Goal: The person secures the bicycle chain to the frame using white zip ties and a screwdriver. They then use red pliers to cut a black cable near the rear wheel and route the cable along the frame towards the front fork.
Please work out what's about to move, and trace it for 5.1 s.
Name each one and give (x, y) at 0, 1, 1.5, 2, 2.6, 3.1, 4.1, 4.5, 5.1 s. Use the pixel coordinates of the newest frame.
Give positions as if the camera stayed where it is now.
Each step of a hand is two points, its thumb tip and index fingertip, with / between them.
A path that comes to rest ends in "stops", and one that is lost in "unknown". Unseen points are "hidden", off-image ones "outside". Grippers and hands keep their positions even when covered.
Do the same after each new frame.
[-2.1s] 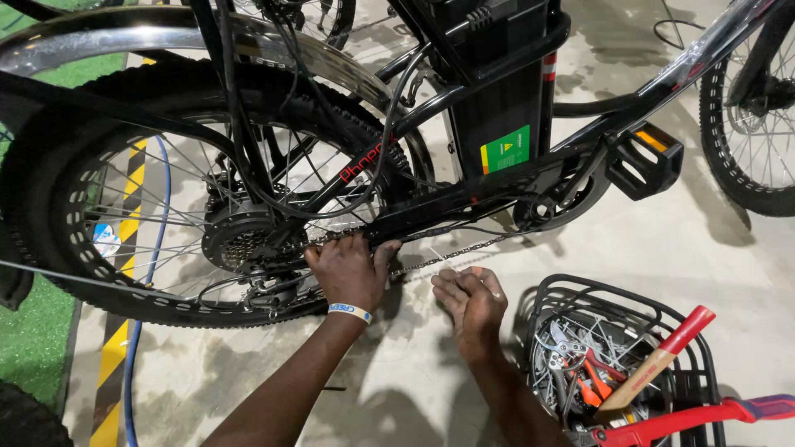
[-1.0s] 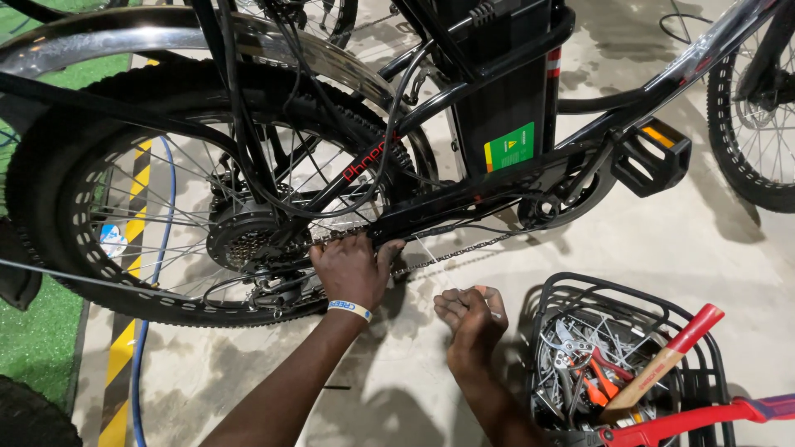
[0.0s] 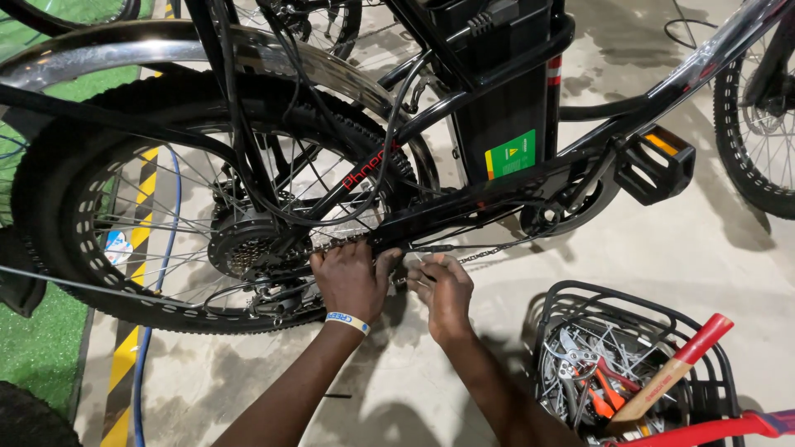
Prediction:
white zip tie: (415, 257) (423, 257) (416, 265) (420, 264) (425, 250) (410, 246) (423, 241) (416, 242) (411, 242)
left hand: (396, 252)/(368, 256) (416, 249)/(405, 242) (423, 269)/(395, 239) (430, 264)/(400, 241) (394, 271)/(405, 239) (411, 254)/(408, 249) (423, 245)/(420, 241) (417, 245)/(414, 242) (417, 249)/(410, 242)
right hand: (426, 264)/(428, 257) (428, 266)/(425, 268) (421, 278)/(424, 270) (422, 273)/(415, 261) (413, 246)/(423, 240) (416, 257)/(416, 255) (434, 262)/(436, 252) (426, 262)/(434, 251) (422, 263)/(429, 254)

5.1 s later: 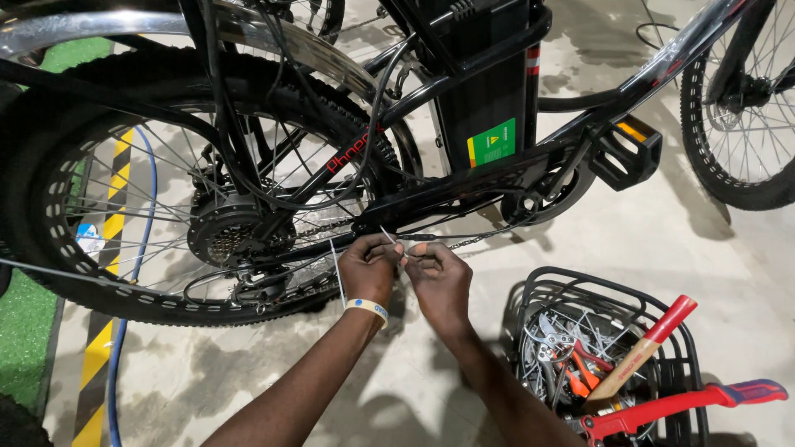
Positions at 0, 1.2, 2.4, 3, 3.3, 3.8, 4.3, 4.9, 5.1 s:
white zip tie: (393, 241) (397, 240) (405, 236) (405, 236) (411, 235) stops
left hand: (399, 248)/(392, 240) (392, 253)/(376, 248) (390, 256)/(394, 258) (388, 277)/(395, 233) (393, 270)/(401, 233) (387, 264)/(399, 231) (388, 275)/(398, 235) (389, 246)/(388, 239) (393, 236)/(392, 235)
right hand: (404, 262)/(411, 252) (407, 259)/(428, 248) (442, 223)/(459, 223) (436, 237)/(448, 226) (407, 247)/(419, 237) (414, 255)/(425, 239) (426, 250)/(436, 237) (422, 258)/(429, 244) (443, 236)/(445, 237)

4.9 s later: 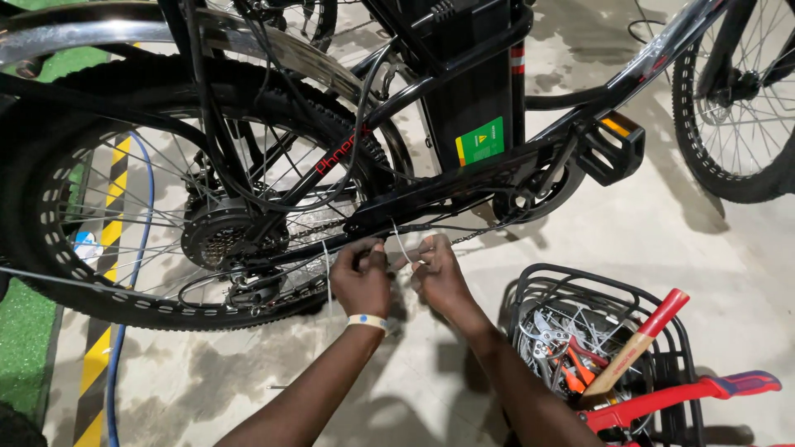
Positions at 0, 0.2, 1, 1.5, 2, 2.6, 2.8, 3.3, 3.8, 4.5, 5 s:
white zip tie: (401, 245) (402, 244) (405, 238) (404, 234) (406, 248) (403, 248) (406, 245) (404, 243) (399, 243) (387, 235) (379, 234)
left hand: (380, 251)/(378, 245) (385, 241)/(384, 240) (400, 240)/(404, 234) (403, 242)/(408, 234) (393, 232)/(403, 228) (396, 236)/(405, 237) (400, 239)/(407, 236) (401, 235)/(410, 232) (401, 231)/(410, 229) (400, 231)/(411, 230) (400, 234)/(419, 229)
right hand: (414, 263)/(420, 249) (435, 240)/(437, 240) (445, 211)/(468, 209) (434, 232)/(457, 236) (416, 255)/(426, 239) (419, 265)/(419, 244) (418, 257)/(418, 247) (425, 263)/(420, 253) (411, 259)/(421, 246) (409, 251)/(416, 243) (423, 287)/(433, 267)

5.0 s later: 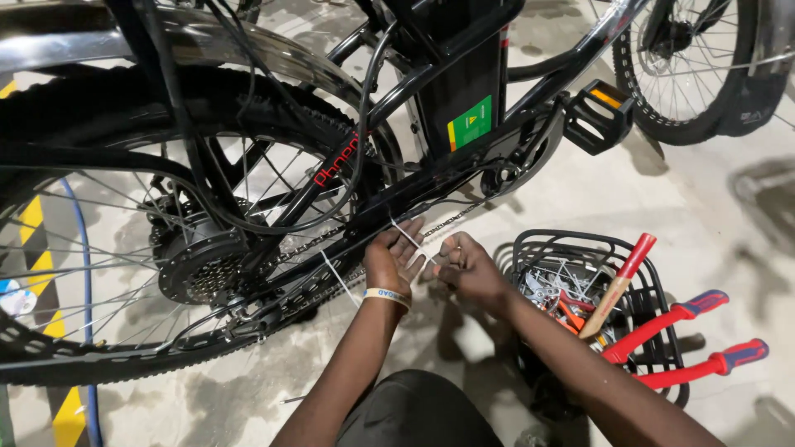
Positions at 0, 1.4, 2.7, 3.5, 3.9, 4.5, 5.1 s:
white zip tie: (409, 238) (449, 203) stops
white zip tie: hidden hidden (467, 220) (453, 205) (444, 206) (425, 214) (416, 218)
left hand: (395, 230)/(408, 219) (487, 236)/(475, 238) (449, 216)/(453, 210) (440, 204)/(444, 204) (417, 211)/(414, 203) (434, 195)/(438, 189) (426, 209)/(421, 212)
right hand: (436, 274)/(440, 252) (537, 255)/(532, 248) (467, 223)/(470, 222) (477, 195)/(481, 186) (463, 202)/(464, 191) (462, 174)/(465, 177) (456, 184)/(466, 179)

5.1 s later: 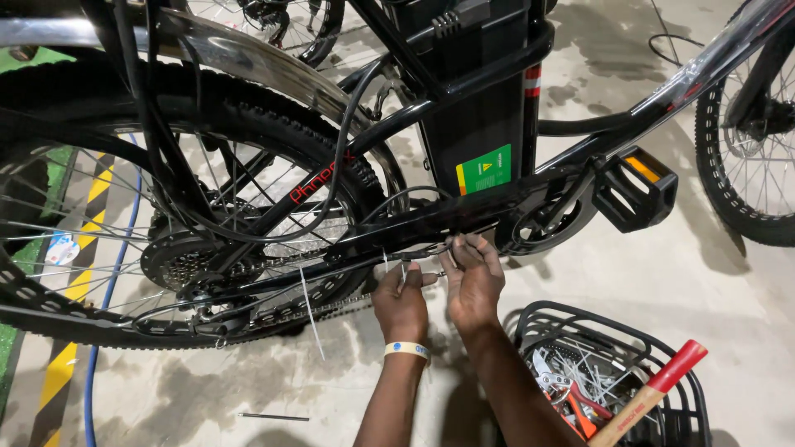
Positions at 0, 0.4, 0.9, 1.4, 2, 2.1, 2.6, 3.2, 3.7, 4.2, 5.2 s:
white zip tie: (405, 269) (434, 263) (430, 259) (431, 261) (432, 275) (437, 280) (452, 297) (467, 285) (465, 285) (452, 288) (442, 261)
left hand: (415, 263)/(414, 263) (405, 258)/(420, 254) (408, 249)/(414, 254) (412, 252)/(419, 256) (410, 252)/(419, 261) (418, 256)/(423, 262) (431, 259)/(450, 252) (437, 263)/(438, 250) (433, 258)/(413, 242) (439, 252)/(438, 271) (429, 270)/(439, 250)
right hand: (460, 243)/(473, 240) (442, 239)/(465, 229) (440, 238)/(460, 233) (447, 228)/(466, 231) (450, 261)/(468, 259) (451, 276)/(463, 272) (470, 318)/(471, 303) (518, 325)/(526, 293) (507, 328)/(517, 299) (453, 319)/(466, 295) (454, 264)/(468, 251)

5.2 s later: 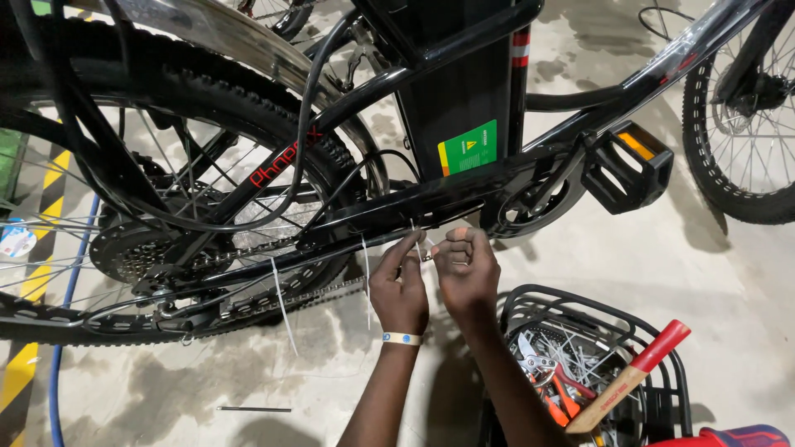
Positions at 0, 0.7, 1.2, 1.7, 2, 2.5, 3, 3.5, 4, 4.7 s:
white zip tie: (422, 245) (416, 241) (410, 248) (410, 245) (408, 240) (403, 235) (405, 236) (421, 240) (423, 242) (419, 228)
left hand: (409, 255)/(419, 233) (407, 249)/(405, 244) (405, 242)/(400, 239) (409, 245)/(405, 241) (413, 244)/(409, 239) (406, 242)/(409, 234) (404, 249)/(391, 240) (410, 240)/(398, 239) (408, 239)/(399, 237) (409, 240)/(405, 237)
right hand: (435, 247)/(449, 233) (428, 253)/(447, 238) (426, 262)/(440, 247) (427, 258)/(443, 247) (421, 256)/(434, 243) (412, 248)/(427, 236) (419, 251)/(439, 237) (443, 262)/(461, 250) (442, 265)/(465, 250) (422, 239)/(436, 222)

